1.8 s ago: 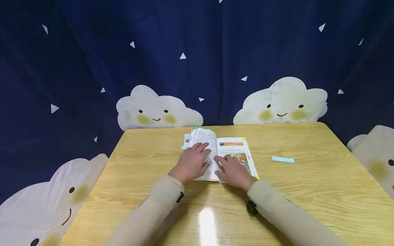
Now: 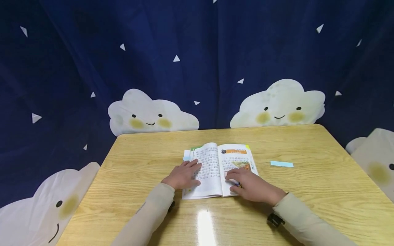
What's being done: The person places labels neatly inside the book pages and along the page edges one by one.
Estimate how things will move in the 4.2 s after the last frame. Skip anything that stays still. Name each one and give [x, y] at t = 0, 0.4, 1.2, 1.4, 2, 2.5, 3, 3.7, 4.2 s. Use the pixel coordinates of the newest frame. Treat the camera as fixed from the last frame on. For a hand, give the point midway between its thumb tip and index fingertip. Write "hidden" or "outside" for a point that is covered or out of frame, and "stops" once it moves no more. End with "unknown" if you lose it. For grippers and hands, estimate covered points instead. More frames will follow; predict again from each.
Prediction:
right hand: [230, 184] [250, 170] [281, 155] [282, 161] stops

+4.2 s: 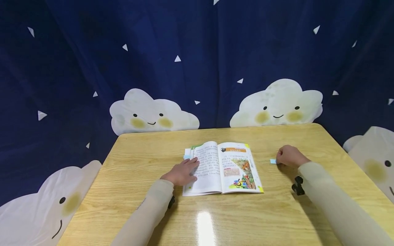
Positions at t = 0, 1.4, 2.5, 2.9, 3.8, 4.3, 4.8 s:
light blue sticky label: [274, 161] [275, 160] [276, 160] [276, 158] [254, 153] [246, 155] [244, 156]
right hand: [281, 161] [283, 161] [283, 160] [282, 160] [255, 151] [250, 156] [250, 157]

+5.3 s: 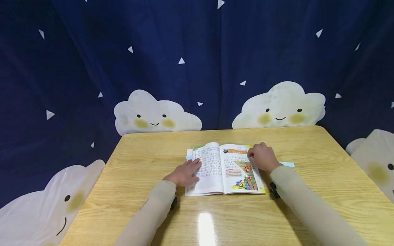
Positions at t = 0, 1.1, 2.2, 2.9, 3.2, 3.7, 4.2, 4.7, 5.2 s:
light blue sticky label: [246, 158] [247, 158] [255, 159] stops
right hand: [251, 157] [252, 161] [287, 153] [289, 162] [285, 163] stops

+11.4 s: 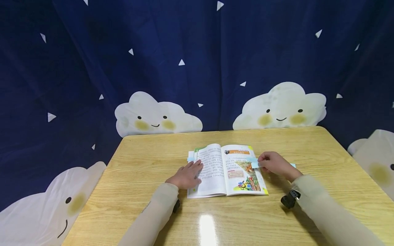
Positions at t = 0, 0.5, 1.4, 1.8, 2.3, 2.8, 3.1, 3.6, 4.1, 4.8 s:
right hand: [260, 164] [256, 167] [257, 168] [259, 164] [255, 172] [253, 172] [253, 171] [257, 172] [271, 164] [285, 160]

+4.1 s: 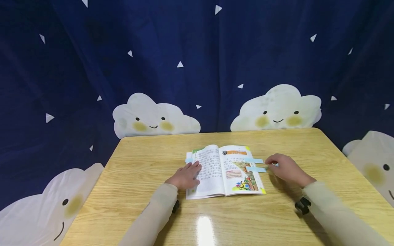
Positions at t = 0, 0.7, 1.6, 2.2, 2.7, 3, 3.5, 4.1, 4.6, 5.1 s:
right hand: [268, 165] [282, 161] [283, 166] [285, 165] [285, 165] [284, 165] stops

